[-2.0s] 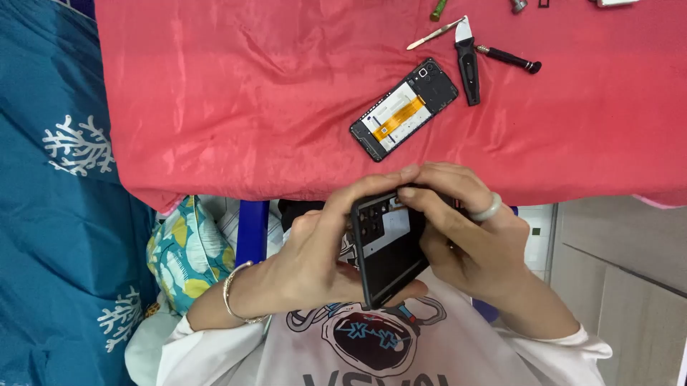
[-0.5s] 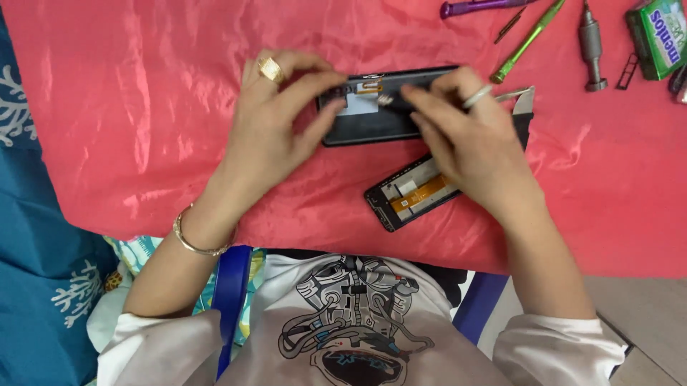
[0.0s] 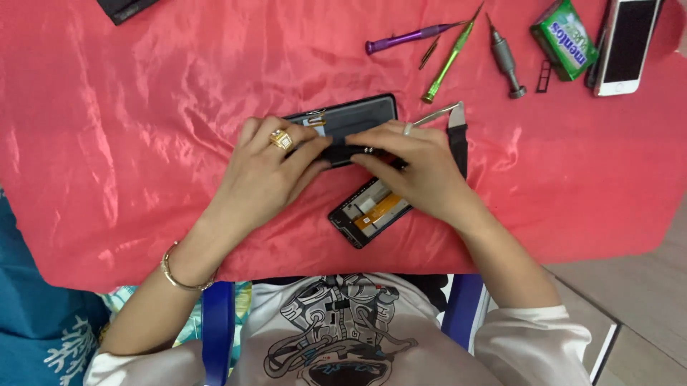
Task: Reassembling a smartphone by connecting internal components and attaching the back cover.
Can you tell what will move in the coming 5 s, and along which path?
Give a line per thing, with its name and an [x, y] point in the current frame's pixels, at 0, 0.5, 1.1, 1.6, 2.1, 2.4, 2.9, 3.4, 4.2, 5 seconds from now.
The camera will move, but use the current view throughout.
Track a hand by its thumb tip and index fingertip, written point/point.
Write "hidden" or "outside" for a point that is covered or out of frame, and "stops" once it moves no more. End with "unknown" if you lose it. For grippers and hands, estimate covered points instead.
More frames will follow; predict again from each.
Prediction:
black screwdriver: [346, 151] [287, 58] stops
green screwdriver: [453, 54] [458, 55] [343, 115] [324, 115] [335, 108] [336, 107] [338, 109] [328, 109] [306, 105] [307, 98]
thick gray screwdriver: [503, 57] [503, 57] [503, 57] [503, 57] [503, 57] [503, 57] [503, 57] [503, 57] [504, 54] [444, 48]
left hand: [330, 161]/[328, 137] [279, 69]/[271, 49] [261, 106]/[266, 100] [288, 128]/[294, 101] [279, 114]/[288, 104] [275, 111]/[288, 110] [269, 109]/[280, 113] [292, 126]/[285, 109] [313, 112]/[302, 102] [311, 117]/[300, 103]
right hand: [354, 158]/[347, 141] [457, 77]/[452, 90] [317, 124]/[310, 114] [315, 121]/[325, 118] [302, 118]/[301, 113] [302, 117]/[299, 112] [303, 118]/[298, 113] [298, 119]/[292, 108] [513, 84]/[512, 82] [436, 78]/[439, 4]

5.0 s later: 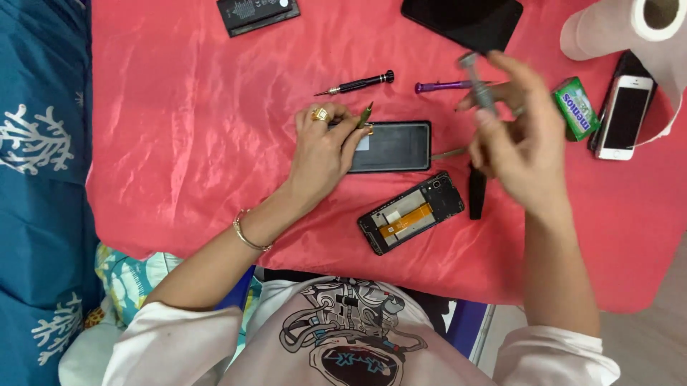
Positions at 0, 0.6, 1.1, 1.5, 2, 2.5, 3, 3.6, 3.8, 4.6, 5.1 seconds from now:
black smartphone with gray patch: [381, 147] [381, 147] [381, 147] [381, 147] [381, 147] [381, 147] [406, 188] [451, 323] [452, 365] outside outside
green screwdriver: [364, 116] [364, 119] [365, 120] [365, 120] [330, 100] [388, 72] [381, 72] stops
thick gray screwdriver: [482, 94] [388, 110] [392, 106] [415, 100] [511, 101] [506, 139] stops
small orange flex cable: hidden hidden hidden hidden [363, 132] [363, 132] [398, 168] [461, 330] outside outside outside
left hand: [367, 129]/[360, 117] [365, 130]/[363, 112] [366, 130]/[361, 116] [366, 130]/[361, 120] [358, 120]/[360, 122] [371, 95]/[365, 85] [379, 258]/[364, 133] outside/[429, 306] outside/[428, 372] outside outside
right hand: [482, 108]/[493, 58] [395, 127]/[392, 96] [397, 125]/[397, 98] [424, 115]/[427, 87] [515, 106]/[511, 96] [388, 180]/[391, 125] [421, 231]/[426, 158] outside/[496, 298] outside/[506, 358] outside outside

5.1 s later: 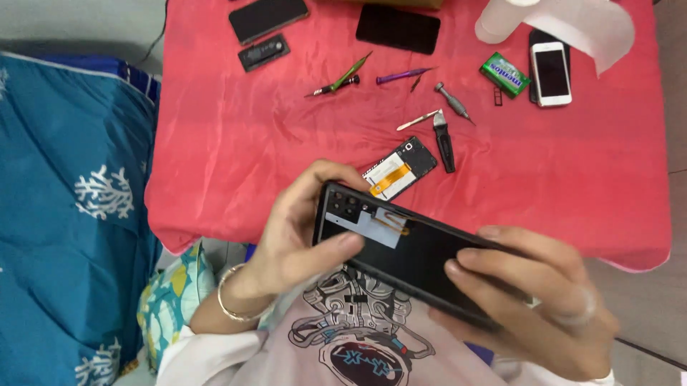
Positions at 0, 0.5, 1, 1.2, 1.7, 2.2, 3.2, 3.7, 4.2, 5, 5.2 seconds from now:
black smartphone with gray patch: [419, 257] [406, 252] [404, 236] [408, 225] [407, 232] [404, 279] [398, 277] [398, 278] [397, 278] [392, 231] [382, 188]
small orange flex cable: [393, 222] [387, 234] [396, 222] [392, 211] [384, 217] [385, 276] hidden hidden hidden hidden [365, 169]
left hand: [359, 237]/[360, 188] [377, 227]/[373, 215] [386, 212]/[383, 204] [384, 200]/[385, 191] [363, 212]/[372, 199] [361, 286]/[375, 272] [362, 268]/[372, 264] [368, 274]/[364, 263] [370, 275]/[367, 259] [362, 223]/[360, 209] [358, 166]/[360, 159]
right hand: [436, 294]/[456, 265] [415, 278]/[431, 261] [418, 266]/[431, 241] [428, 245]/[432, 228] [466, 229]/[488, 190] [460, 262]/[464, 248] [439, 256]/[441, 251] [440, 258]/[444, 256] [440, 260]/[442, 254] [425, 205]/[422, 204] [416, 163]/[411, 159]

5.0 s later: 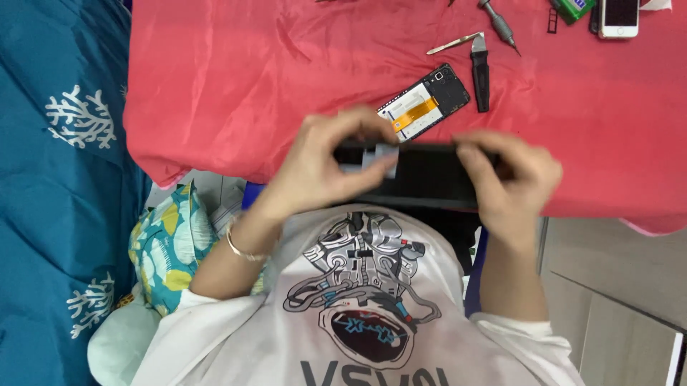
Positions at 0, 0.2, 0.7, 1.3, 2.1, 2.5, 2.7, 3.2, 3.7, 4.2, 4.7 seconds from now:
black smartphone with gray patch: [416, 175] [408, 122] [418, 76] [420, 61] [410, 48] [416, 49] stops
small orange flex cable: hidden [395, 93] hidden hidden [375, 14] [369, 21] [369, 21] [392, 20] [410, 18] [414, 17] [409, 11]
left hand: [392, 158]/[391, 140] [390, 86]/[394, 75] [394, 8]/[395, 16] [401, 4]/outside [347, 14]/[351, 10] [345, 17]/[347, 9] [347, 12]/[349, 4] [370, 11]/outside [407, 11]/[399, 14] [410, 9]/[400, 12] outside
right hand: [465, 143]/[462, 141] [458, 89]/[453, 85] [456, 27]/[448, 23] [452, 13]/[446, 9] [420, 6]/outside [376, 19]/[380, 14] [377, 19]/[381, 12] [397, 25]/[398, 21] [413, 20]/[415, 18] [417, 17]/[423, 8] [416, 12]/[421, 7]

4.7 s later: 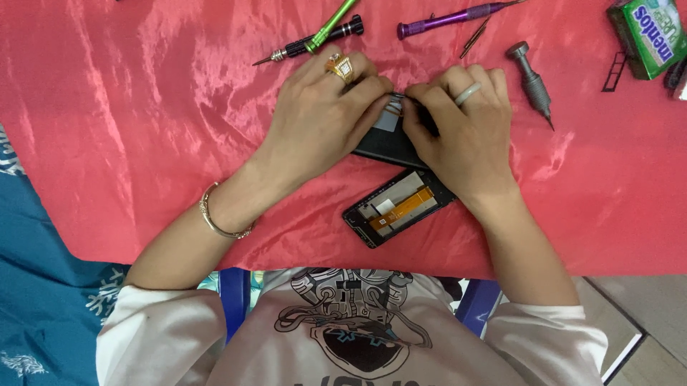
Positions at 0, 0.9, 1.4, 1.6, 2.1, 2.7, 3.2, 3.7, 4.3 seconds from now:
small orange flex cable: [394, 106] [393, 113] [389, 114] [387, 114] [383, 115] [383, 118] [383, 105] stops
left hand: [388, 92]/[385, 82] [390, 94]/[372, 95] [389, 99]/[375, 100] [386, 98]/[378, 99] [379, 99]/[382, 93] [378, 104]/[372, 102] [377, 99]/[372, 88] [376, 89]/[368, 89] [379, 97]/[376, 91]
right hand: [405, 93]/[412, 91] [407, 98]/[411, 96] [397, 115]/[395, 111] [394, 113]/[396, 108] [399, 115]/[394, 118] [396, 106]/[397, 107] [398, 98]/[403, 102] [398, 92]/[403, 95] [396, 92]/[405, 104]

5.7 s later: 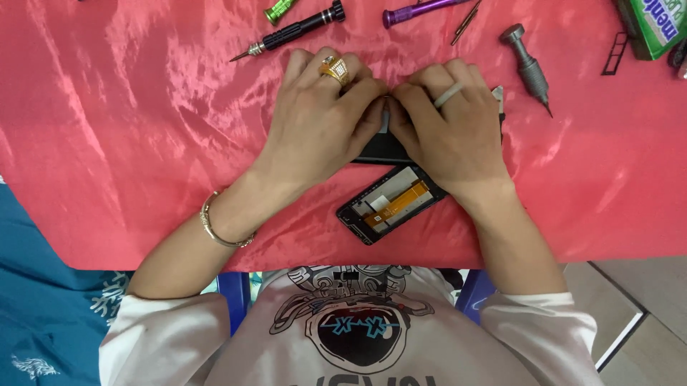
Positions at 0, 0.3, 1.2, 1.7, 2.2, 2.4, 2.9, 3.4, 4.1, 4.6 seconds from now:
small orange flex cable: hidden hidden [385, 99] [358, 109] [347, 111] stops
tiny metal button strip: hidden hidden hidden [280, 116] [270, 123] hidden hidden hidden [349, 127] [381, 121]
left hand: [382, 93]/[378, 87] [383, 93]/[376, 90] [374, 84]/[371, 78] [239, 116]/[238, 109] [268, 120]/[265, 117] [282, 129]/[277, 120] [325, 113]/[327, 100] [318, 101]/[323, 91] [332, 120]/[338, 118] [329, 154]/[309, 108]
right hand: [390, 92]/[404, 93] [395, 95]/[398, 90] [397, 90]/[402, 88] [375, 97]/[377, 99] [358, 99]/[362, 100] [358, 99]/[359, 101] [356, 102]/[358, 90] [378, 86]/[375, 84] [365, 117]/[366, 122] [396, 114]/[399, 120]

